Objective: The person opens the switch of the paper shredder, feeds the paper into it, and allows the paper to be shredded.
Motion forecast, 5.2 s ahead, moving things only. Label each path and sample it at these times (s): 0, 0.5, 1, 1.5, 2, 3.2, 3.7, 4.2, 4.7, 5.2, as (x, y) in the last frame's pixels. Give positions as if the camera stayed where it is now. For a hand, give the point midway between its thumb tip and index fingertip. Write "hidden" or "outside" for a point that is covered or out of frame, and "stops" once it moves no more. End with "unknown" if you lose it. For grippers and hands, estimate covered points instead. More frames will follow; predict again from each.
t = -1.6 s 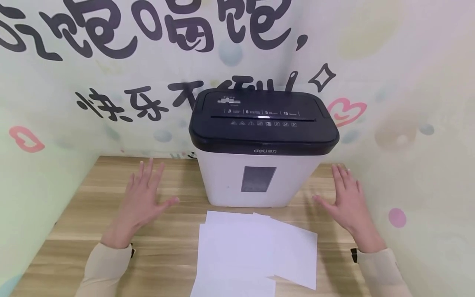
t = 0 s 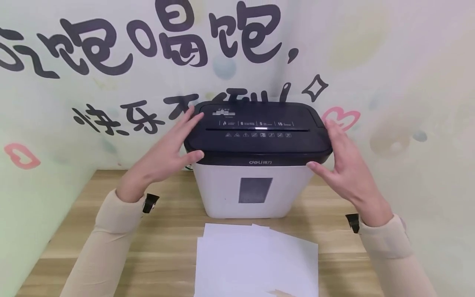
left hand: (203, 131) (218, 113) (225, 105) (227, 106) (228, 106) (198, 104) (190, 167) (186, 196) (196, 223) (194, 227)
right hand: (315, 142) (305, 131) (301, 127) (300, 126) (300, 125) (315, 132) (328, 175) (316, 201) (293, 223) (283, 231)

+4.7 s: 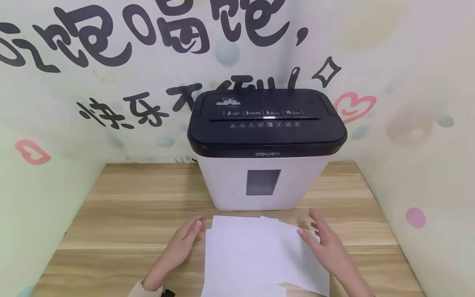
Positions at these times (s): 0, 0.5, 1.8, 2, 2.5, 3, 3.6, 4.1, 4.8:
white paper sheet: (244, 243) (244, 247) (245, 236) (247, 238) (253, 225) (259, 190) (262, 129) (265, 93) (267, 86)
left hand: (203, 217) (201, 221) (211, 231) (211, 230) (207, 224) (201, 191) (197, 133) (201, 97) (209, 92)
right hand: (303, 218) (293, 225) (280, 236) (285, 235) (301, 223) (320, 188) (332, 128) (331, 92) (322, 87)

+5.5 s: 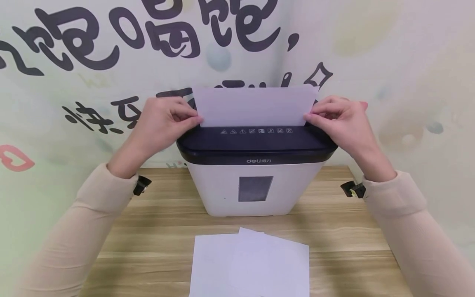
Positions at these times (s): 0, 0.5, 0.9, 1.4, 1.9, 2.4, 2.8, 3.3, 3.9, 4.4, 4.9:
white paper sheet: (254, 108) (253, 114) (252, 120) hidden hidden hidden hidden hidden hidden hidden hidden
white paper sheet: (273, 264) (273, 264) (273, 264) (273, 264) (273, 264) (273, 264) (273, 264) (273, 264) (286, 269) (290, 262) (299, 258)
left hand: (201, 120) (200, 120) (199, 119) (183, 119) (160, 181) (175, 208) (201, 232) (228, 240) (242, 232) (242, 234) (241, 236)
right hand: (305, 117) (304, 119) (302, 118) (318, 113) (347, 172) (337, 204) (320, 229) (310, 253) (305, 254) (306, 251) (314, 241)

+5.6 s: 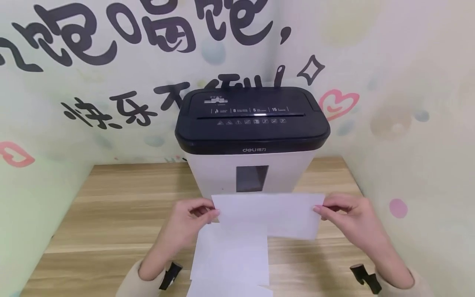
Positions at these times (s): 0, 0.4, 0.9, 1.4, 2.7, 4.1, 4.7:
white paper sheet: (267, 216) (257, 196) (247, 152) (243, 119) (249, 78) (252, 89) (250, 99)
left hand: (218, 211) (201, 189) (182, 147) (176, 113) (192, 70) (197, 85) (199, 104)
right hand: (315, 211) (315, 195) (312, 147) (308, 111) (304, 68) (308, 90) (298, 103)

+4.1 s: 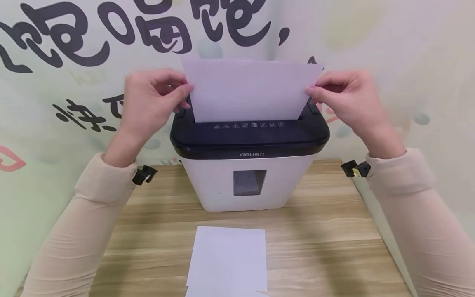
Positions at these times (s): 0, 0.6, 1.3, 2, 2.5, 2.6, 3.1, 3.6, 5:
white paper sheet: (249, 92) (247, 101) (247, 111) hidden hidden hidden hidden hidden hidden
left hand: (192, 88) (194, 107) (195, 109) (184, 109) (147, 137) (145, 143) (150, 170) (167, 209) (207, 269)
right hand: (307, 93) (297, 106) (295, 110) (301, 109) (335, 134) (340, 141) (337, 170) (317, 207) (265, 291)

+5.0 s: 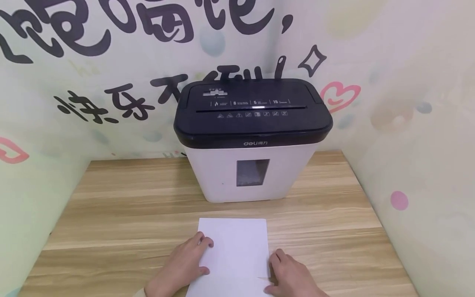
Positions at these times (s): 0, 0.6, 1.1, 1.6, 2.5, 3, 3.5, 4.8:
white paper sheet: (229, 285) (227, 286) (228, 285) (233, 277) (245, 244) (240, 224) (243, 192) (252, 91)
left hand: (211, 258) (208, 263) (208, 265) (208, 262) (207, 238) (202, 225) (190, 191) (184, 86)
right hand: (268, 279) (266, 281) (265, 284) (265, 273) (282, 226) (279, 226) (294, 185) (314, 81)

